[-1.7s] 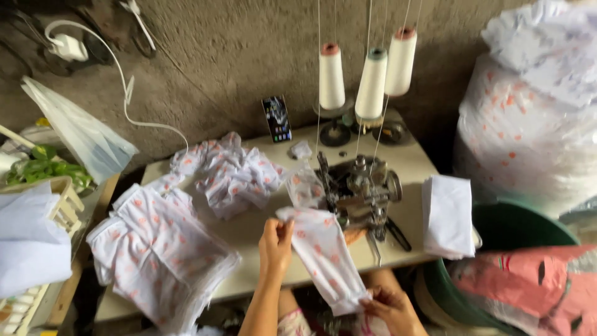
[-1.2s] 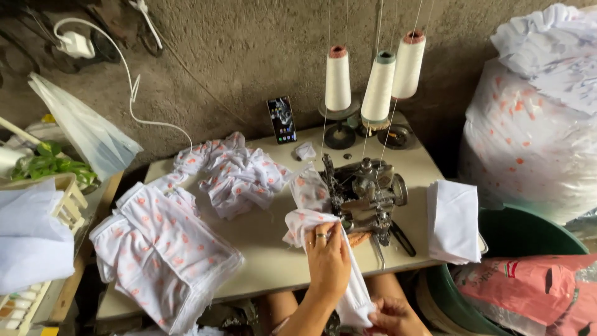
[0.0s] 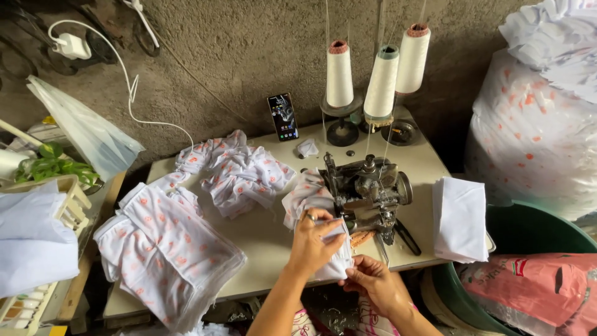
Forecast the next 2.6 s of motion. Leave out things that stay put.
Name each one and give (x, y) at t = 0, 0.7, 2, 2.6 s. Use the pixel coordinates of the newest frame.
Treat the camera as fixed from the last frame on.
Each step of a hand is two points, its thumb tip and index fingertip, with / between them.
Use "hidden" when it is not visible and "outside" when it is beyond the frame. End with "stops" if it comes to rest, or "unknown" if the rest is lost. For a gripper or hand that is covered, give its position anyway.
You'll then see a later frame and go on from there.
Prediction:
white baby pants with orange print: (312, 207) (319, 216) (321, 278) (356, 271)
left hand: (345, 235)/(342, 221) (303, 178)/(302, 177) (300, 298)/(303, 276) (331, 324)/(321, 316)
right hand: (348, 270)/(348, 265) (343, 243)/(342, 233) (341, 239)/(344, 245) (376, 231)/(373, 236)

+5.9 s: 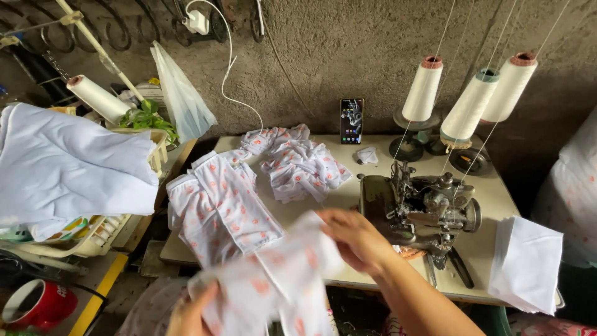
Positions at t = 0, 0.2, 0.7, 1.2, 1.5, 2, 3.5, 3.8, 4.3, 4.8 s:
white baby pants with orange print: (271, 278) (231, 225) (229, 218) (230, 213) stops
white baby pants with orange print: (304, 170) (304, 170) (304, 170) (306, 166) (302, 157) (384, 295) outside (406, 332) (406, 325) outside
left hand: (207, 268)/(217, 265) (172, 204)/(171, 206) (198, 254)/(191, 262) (290, 189)/(286, 183) (286, 136)/(286, 142) (416, 258)/(403, 215) (396, 329)/(401, 284) (382, 304)/(384, 301) (338, 271)/(341, 267) (433, 334)/(443, 327)
right hand: (321, 228)/(315, 227) (259, 171)/(258, 157) (272, 221)/(272, 207) (319, 319)/(314, 304) (400, 333)/(378, 298) (397, 252)/(399, 214) (411, 325)/(411, 318) (403, 315)/(404, 293) (444, 305)/(432, 288) (429, 268)/(424, 258)

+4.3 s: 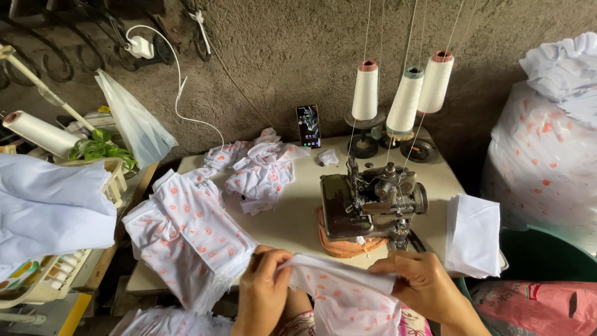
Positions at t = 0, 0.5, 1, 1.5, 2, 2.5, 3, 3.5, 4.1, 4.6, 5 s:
white baby pants with orange print: (347, 299) (375, 304) (337, 301) (329, 271) (313, 261) (317, 259) (333, 256) (350, 277) (358, 281) (361, 279) (355, 271)
left hand: (288, 263)/(289, 258) (371, 303)/(378, 295) (353, 268)/(332, 252) (333, 233)/(329, 228) (307, 213)/(305, 210) (297, 212)/(297, 209) (320, 204)/(322, 203) (350, 223)/(348, 216) (359, 271)/(357, 216) (360, 230)/(362, 212) (360, 227)/(360, 214)
right hand: (385, 278)/(371, 264) (360, 244)/(356, 237) (356, 248)/(354, 254) (329, 278)/(334, 271) (352, 272)/(350, 268) (357, 272)/(357, 271) (354, 283)/(357, 280) (355, 311)/(358, 311) (372, 305)/(369, 307) (374, 300)/(375, 302) (363, 283)/(364, 287)

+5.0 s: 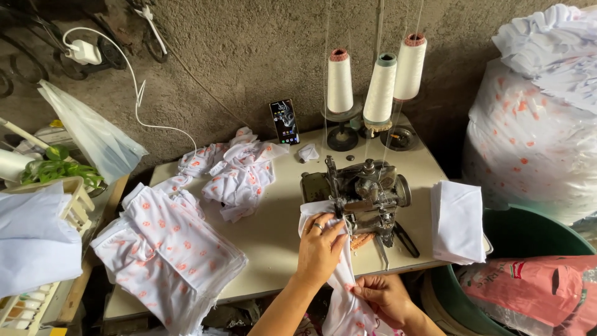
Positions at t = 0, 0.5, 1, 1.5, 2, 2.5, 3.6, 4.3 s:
white baby pants with orange print: (342, 280) (341, 273) (337, 261) (329, 232) (338, 248) (335, 240) (317, 235) (331, 242)
left hand: (344, 233)/(343, 220) (347, 238)/(342, 226) (345, 234)/(328, 209) (352, 264)/(340, 256) (320, 295)/(310, 305) (377, 303)/(374, 301) (279, 209)/(284, 217) (298, 225)/(295, 243)
right hand: (352, 290)/(353, 294) (351, 267)/(350, 273) (350, 248)/(348, 256) (360, 281)/(358, 285) (387, 302)/(384, 297) (384, 308)/(378, 296) (373, 310)/(371, 298) (391, 298)/(405, 297)

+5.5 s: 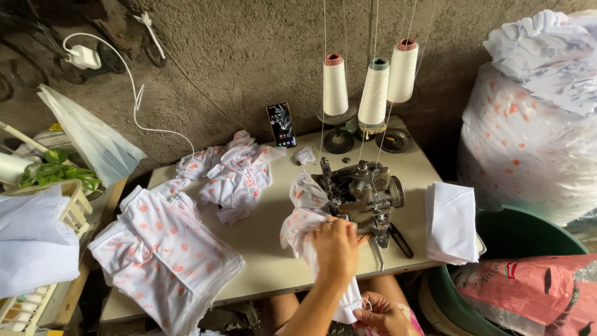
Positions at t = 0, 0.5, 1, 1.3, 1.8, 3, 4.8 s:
white baby pants with orange print: (308, 229) (308, 227) (310, 215) (308, 212) (318, 226) (297, 202) (327, 296)
left hand: (356, 227)/(353, 233) (335, 238)/(335, 225) (340, 234)/(339, 221) (341, 238)/(339, 226) (327, 209)/(320, 200) (277, 173)/(274, 174) unknown
right hand: (356, 312)/(355, 307) (373, 309)/(380, 314) (356, 302)/(355, 302) (346, 288)/(344, 287) (344, 262)/(348, 256) (334, 236)/(341, 220) (336, 270)/(318, 257)

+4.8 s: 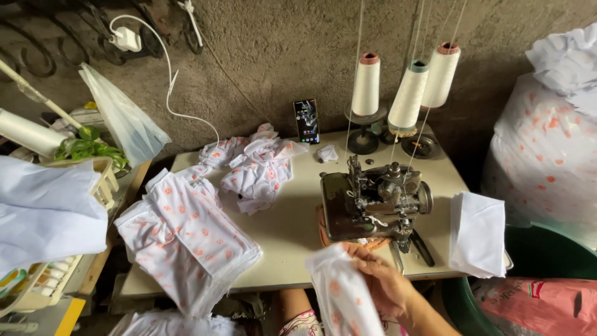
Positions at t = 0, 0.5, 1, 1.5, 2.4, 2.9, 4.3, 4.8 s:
white baby pants with orange print: (343, 294) (328, 328) (204, 288) (133, 216) (170, 230) stops
white baby pants with orange print: (258, 175) (258, 175) (258, 175) (258, 175) (255, 177) (254, 173) (257, 176) (279, 251)
right hand: (358, 268)/(339, 254) (367, 328)/outside (251, 224)/(237, 217) (189, 197)/(187, 185) unknown

